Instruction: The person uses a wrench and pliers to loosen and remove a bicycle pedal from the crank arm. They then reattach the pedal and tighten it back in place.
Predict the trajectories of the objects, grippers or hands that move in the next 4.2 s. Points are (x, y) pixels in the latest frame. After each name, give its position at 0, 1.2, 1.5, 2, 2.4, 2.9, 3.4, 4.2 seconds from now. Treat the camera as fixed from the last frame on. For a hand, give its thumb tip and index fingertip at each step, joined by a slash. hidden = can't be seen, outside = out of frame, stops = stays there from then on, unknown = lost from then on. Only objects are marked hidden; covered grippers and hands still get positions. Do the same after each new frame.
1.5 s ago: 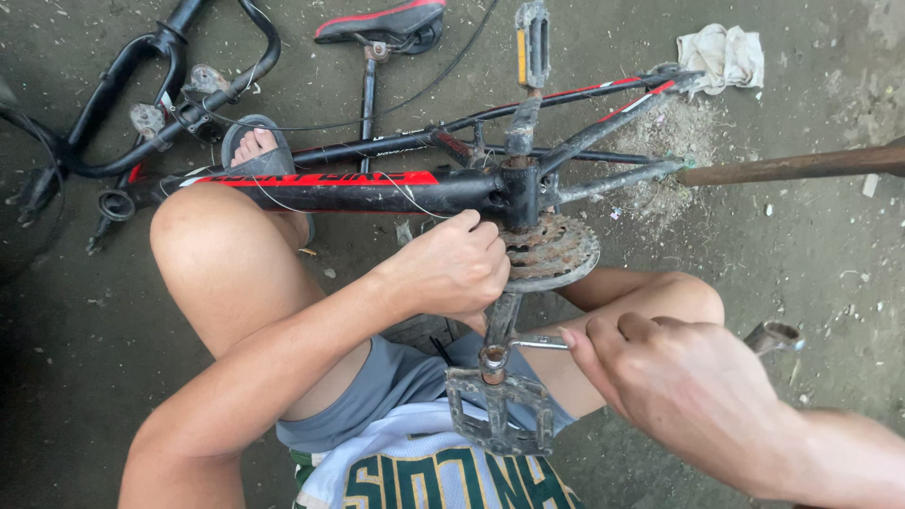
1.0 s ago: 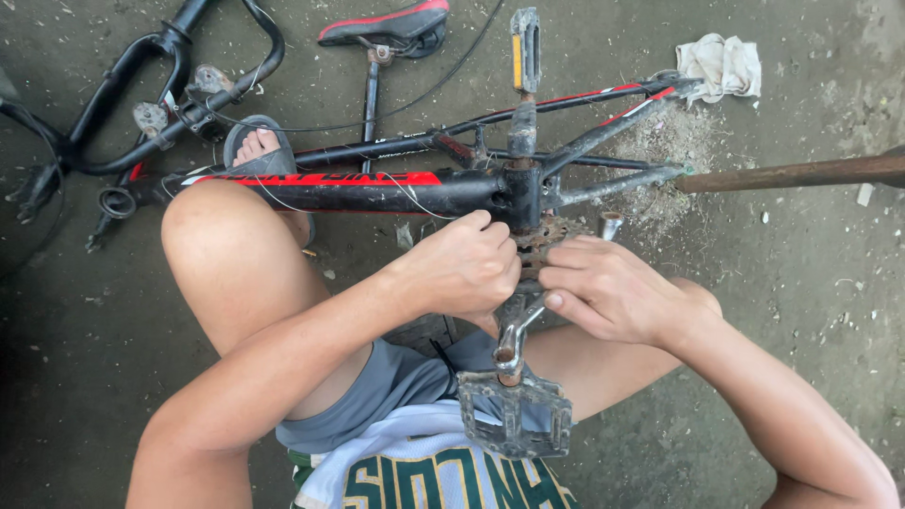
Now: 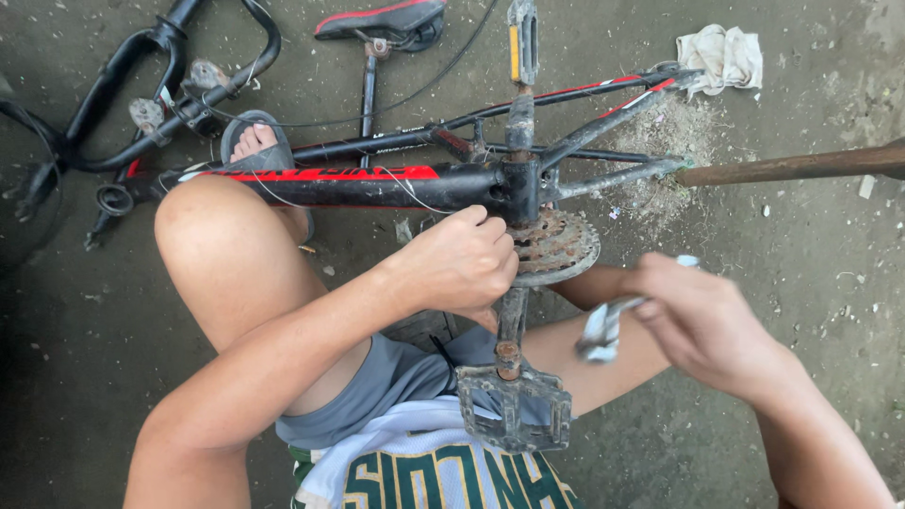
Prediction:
silver offset ring wrench: (629, 304) (586, 355) (597, 350) (611, 331) (561, 345) (653, 304) (703, 268) (595, 349)
left hand: (477, 330)/(483, 265) (478, 327)/(482, 266) (478, 325)/(482, 264) (477, 326)/(481, 264) (477, 326)/(480, 264) (475, 327)/(486, 261) (475, 328)/(512, 252) (479, 325)/(504, 258)
right hand: (625, 300)/(619, 292) (605, 373)/(583, 347) (620, 346)/(609, 326) (617, 318)/(611, 307) (608, 353)/(595, 339) (669, 309)/(681, 285) (706, 287)/(704, 252) (623, 356)/(609, 327)

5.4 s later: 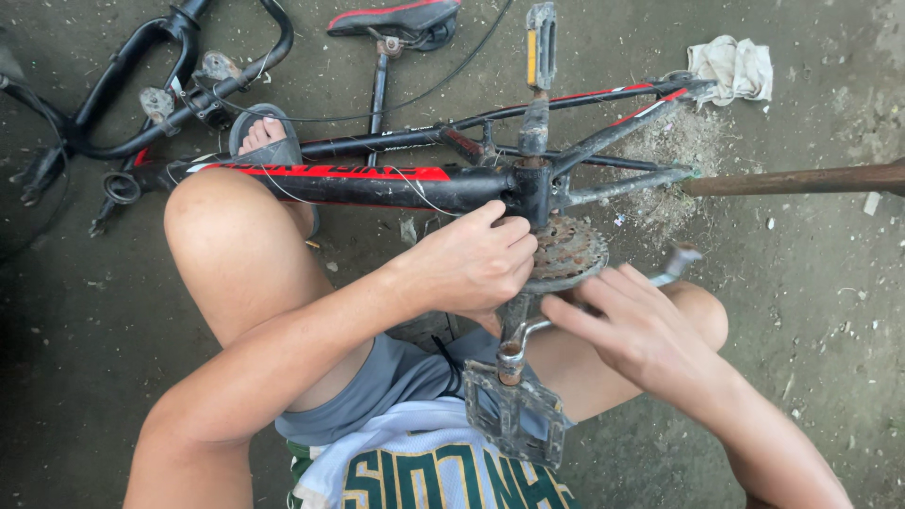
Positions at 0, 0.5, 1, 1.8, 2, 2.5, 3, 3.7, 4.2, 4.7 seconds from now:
silver offset ring wrench: (587, 308) (763, 245) (532, 263) (585, 81) (600, 76) (558, 142) (489, 77) (485, 97) (557, 122) hidden
black and red bicycle frame with crank and pedals: (513, 189) (517, 134) (542, 45) (580, 6) outside (583, 28) (534, 2) (519, 8) outside (525, 11)
left hand: (482, 329)/(499, 263) (522, 272)/(564, 228) (535, 50)/(538, 37) (526, 60)/outside (524, 57)/outside (477, 95)/(520, 17) (417, 160)/(389, 130) (430, 193)/(404, 176) (436, 194)/(403, 169) (442, 184)/(408, 155)
right hand: (592, 334)/(547, 304) (741, 264)/(748, 247) (562, 229)/(545, 214) (615, 83)/(602, 46) (652, 121)/(605, 101) (554, 164)/(556, 149) (519, 92)/(510, 113) (502, 105)/(492, 134) (541, 145)/(525, 147) (422, 139)/(419, 133)

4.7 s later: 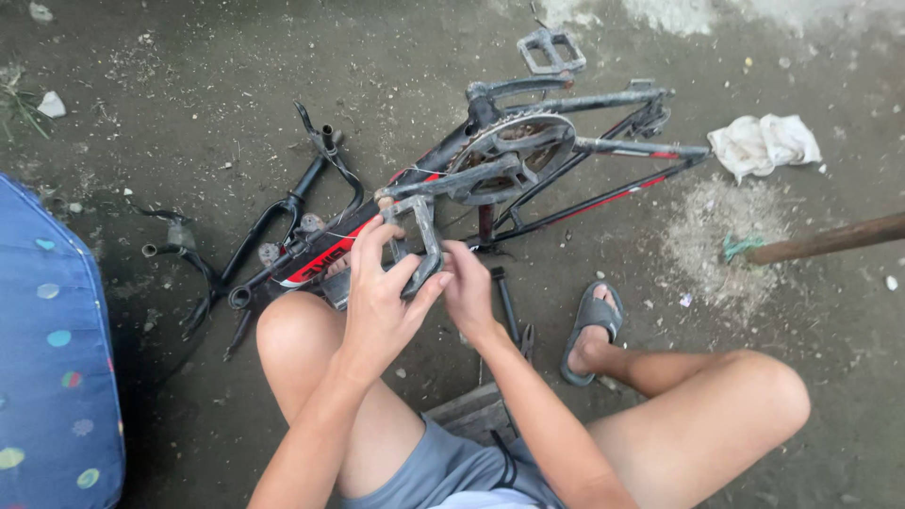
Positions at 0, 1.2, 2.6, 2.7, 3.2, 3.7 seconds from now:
black and red bicycle frame with crank and pedals: (498, 158) (519, 150) (500, 179) (501, 181) (511, 197) (515, 213)
black L-shaped socket wrench: (506, 301) (507, 299) (516, 269) (540, 254) (700, 234) (824, 218)
left hand: (446, 277)/(421, 260) (438, 273)/(416, 267) (365, 318)/(386, 286) (371, 313)/(391, 286) (398, 333)/(429, 336) (405, 349)/(431, 335)
right hand: (447, 251)/(445, 247) (507, 331)/(522, 316) (523, 264)/(539, 262) (550, 254)/(557, 253) (720, 229)/(724, 220) (798, 219)/(846, 211)

